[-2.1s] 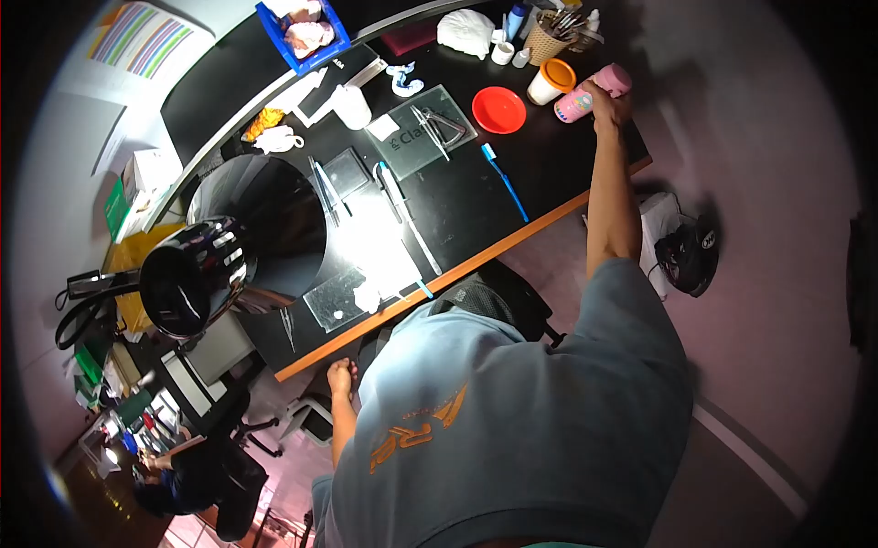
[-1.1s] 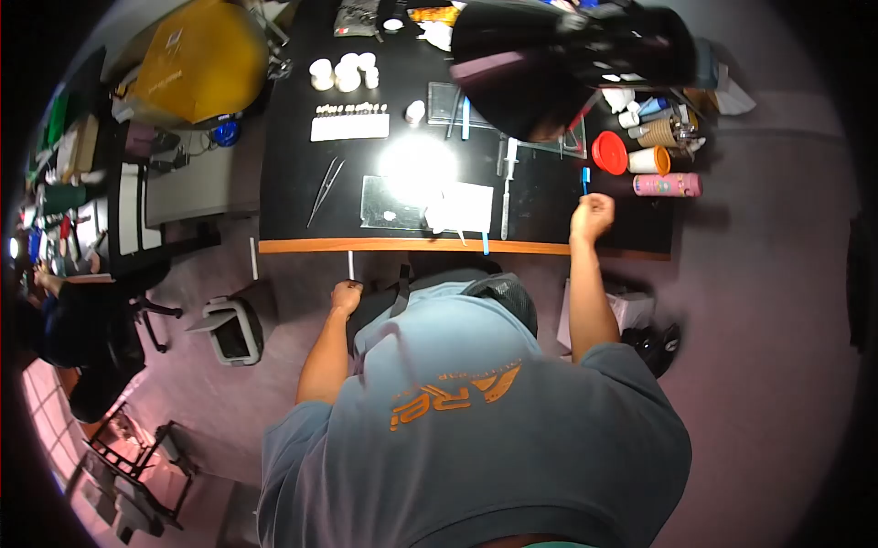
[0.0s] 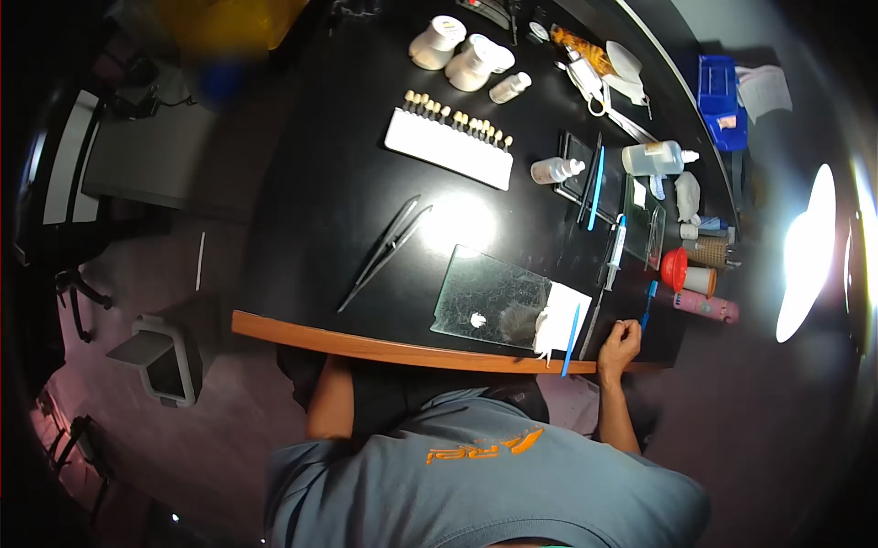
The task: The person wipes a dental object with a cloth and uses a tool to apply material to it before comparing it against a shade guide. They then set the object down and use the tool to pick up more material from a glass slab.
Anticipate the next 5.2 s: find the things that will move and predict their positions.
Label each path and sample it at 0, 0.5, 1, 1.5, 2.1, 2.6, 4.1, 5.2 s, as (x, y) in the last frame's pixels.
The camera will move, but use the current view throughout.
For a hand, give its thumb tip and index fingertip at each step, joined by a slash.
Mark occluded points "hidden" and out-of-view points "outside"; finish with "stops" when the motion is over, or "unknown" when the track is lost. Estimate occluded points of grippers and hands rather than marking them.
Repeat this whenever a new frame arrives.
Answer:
crumpled white cloth: (545, 329) (545, 329) (545, 329) (545, 329) (545, 329) (540, 328) (548, 275) (581, 257)
white double-ended dental tool: (550, 336) (550, 336) (550, 336) (550, 336) (550, 336) (549, 337) (591, 305) (608, 289)
left hand: (378, 338)/(368, 311) (385, 327)/(376, 309) (532, 420)/(529, 428) (621, 252)/(615, 251) (580, 255)/(583, 245) (543, 356)/(550, 308) (561, 291)/(561, 267) (603, 261)/(599, 250)
right hand: (621, 323)/(620, 330) (613, 334)/(614, 338) (649, 241)/(651, 235) (631, 289)/(637, 287) (603, 314)/(608, 308) (559, 330)/(569, 321) (595, 320)/(598, 315) (608, 296)/(612, 294)

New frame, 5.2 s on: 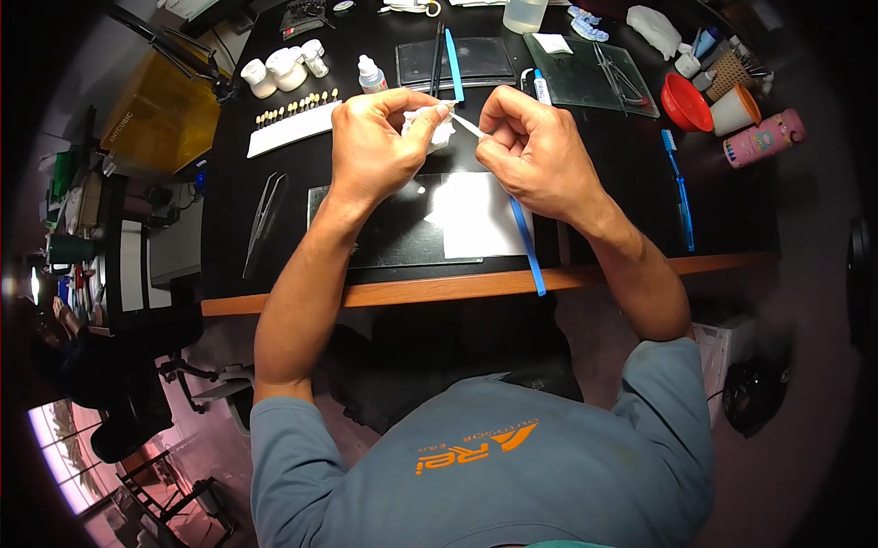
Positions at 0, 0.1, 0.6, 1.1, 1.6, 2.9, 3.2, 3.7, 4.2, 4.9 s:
white double-ended dental tool: (486, 137) (489, 136) (487, 137) (496, 147) (500, 127) (498, 131) (496, 129) (737, 72) (722, 111) (570, 59)
left hand: (442, 111)/(437, 106) (435, 108)/(430, 105) (433, 102)/(441, 93) (438, 115)/(440, 109) (427, 94)/(429, 84) (441, 107)/(438, 90) (436, 109)/(437, 92) (436, 106)/(436, 89) (439, 108)/(438, 91) (445, 114)/(433, 89)
right hand: (486, 143)/(492, 138) (491, 140)/(496, 135) (485, 142)/(494, 138) (482, 143)/(489, 134) (492, 128)/(495, 116) (492, 131)/(498, 128) (494, 133)/(505, 131) (726, 70)/(725, 57) (710, 98)/(710, 108) (557, 55)/(545, 56)

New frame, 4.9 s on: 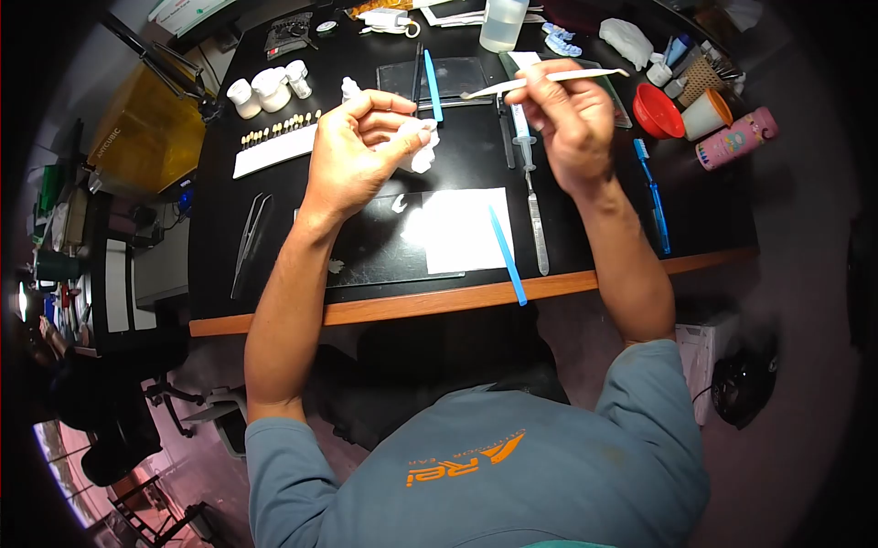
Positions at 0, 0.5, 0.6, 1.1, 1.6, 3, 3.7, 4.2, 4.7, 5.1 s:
crumpled white cloth: (420, 144) (420, 152) (420, 153) (421, 153) (415, 135) (399, 120) (406, 122) stops
white double-ended dental tool: (543, 79) (503, 112) (502, 113) (503, 109) (471, 169) (485, 166) (486, 161) (493, 158) (621, 87) (688, 122)
left hand: (425, 135)/(414, 111) (429, 137)/(416, 108) (425, 137)/(414, 107) (430, 140)/(419, 112) (415, 125)/(395, 101) (393, 107)/(399, 91) (427, 138)/(419, 96) (404, 112)/(413, 105) stops
right hand: (531, 75)/(520, 77) (466, 118)/(466, 120) (465, 121)/(465, 123) (473, 114)/(473, 116) (448, 155)/(448, 148) (451, 153)/(457, 145) (455, 146)/(460, 143) (459, 148)/(467, 145) (586, 61)/(595, 65) (675, 114)/(683, 123)

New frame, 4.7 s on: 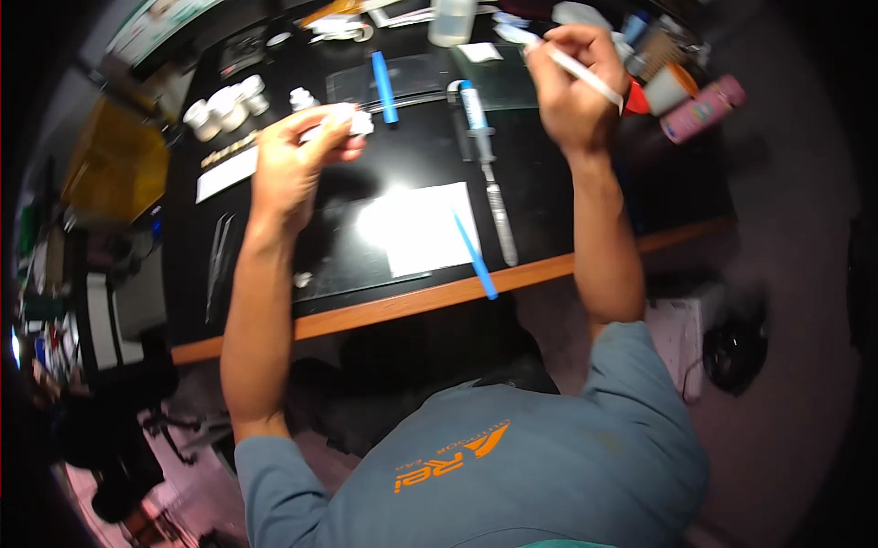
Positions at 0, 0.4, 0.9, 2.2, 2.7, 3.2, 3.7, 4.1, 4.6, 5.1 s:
crumpled white cloth: (350, 125) (356, 127) (365, 128) (358, 161) (352, 168) (347, 170) (342, 167) (334, 162) (340, 161) hidden
white double-ended dental tool: (572, 66) (651, 97) (566, 42) (430, 119) (422, 126) (404, 138) (415, 154) (411, 150) (406, 147) (379, 152)
left hand: (347, 119)/(355, 110) (353, 122)/(359, 111) (357, 124)/(368, 122) (378, 164)/(384, 156) (366, 170)/(373, 162) (353, 173)/(358, 149) (352, 168)/(354, 154) (343, 164)/(343, 151) (353, 165)/(365, 118) (343, 140)/(346, 122)
right hand: (533, 44)/(542, 47) (637, 91)/(646, 99) (564, 28)/(545, 34) (408, 117)/(416, 130) (399, 127)/(410, 139) (379, 142)/(392, 145) (385, 158)/(392, 157) (396, 150)/(399, 153) (399, 154)/(390, 147) (498, 98)/(479, 88)

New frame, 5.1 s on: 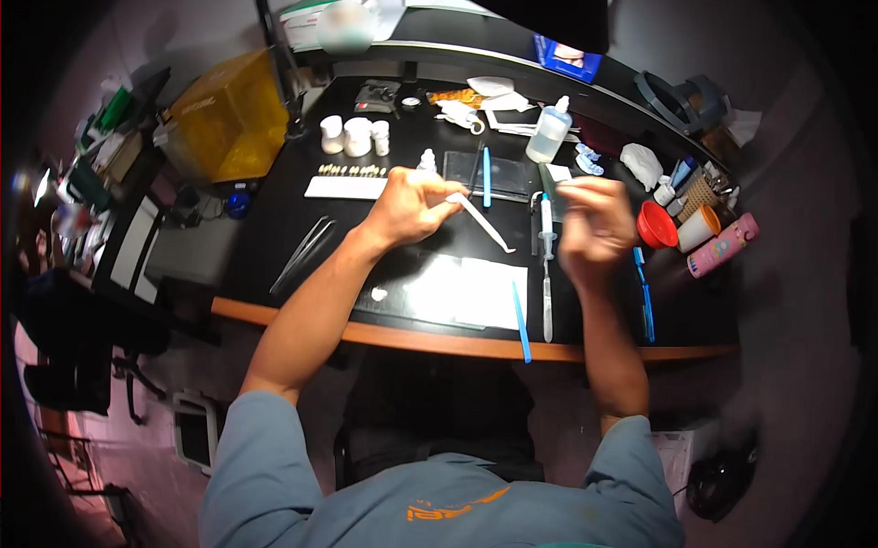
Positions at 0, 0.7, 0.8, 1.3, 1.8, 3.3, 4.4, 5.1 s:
white double-ended dental tool: (480, 221) (484, 227) (484, 225) (482, 231) (508, 227) (501, 217) (512, 210) (510, 218)
left hand: (459, 201)/(465, 189) (463, 210)/(465, 197) (461, 206)/(465, 196) (463, 211)/(468, 197) (480, 199)/(493, 188) (463, 178)/(455, 152) (461, 188)/(458, 168) (461, 194)/(459, 185)
right hand: (576, 205)/(569, 194) (480, 475)/(469, 485) (492, 463)/(483, 470) (606, 504)/(593, 496) (607, 177)/(596, 184) (503, 225)/(495, 219) (518, 214)/(518, 228) (512, 220)/(509, 225)

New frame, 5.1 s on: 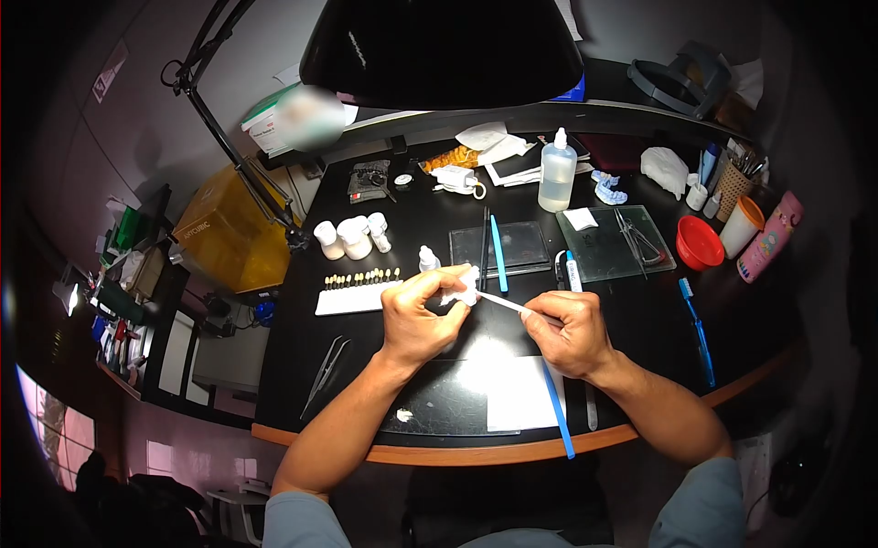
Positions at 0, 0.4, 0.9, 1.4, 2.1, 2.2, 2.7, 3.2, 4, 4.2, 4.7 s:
crumpled white cloth: (462, 285) (465, 285) (470, 286) (470, 287) (473, 290) (474, 290) (478, 295) (480, 297) (485, 305) (488, 302) (494, 301)
left hand: (467, 294)/(461, 285) (468, 296)/(462, 287) (472, 301)/(470, 293) (468, 302)/(471, 295) (468, 306)/(473, 299) (468, 306)/(473, 299) (470, 311)/(476, 304) (477, 315)/(477, 308) (487, 323)/(487, 316) (485, 314)/(488, 304) (478, 304)/(491, 290)

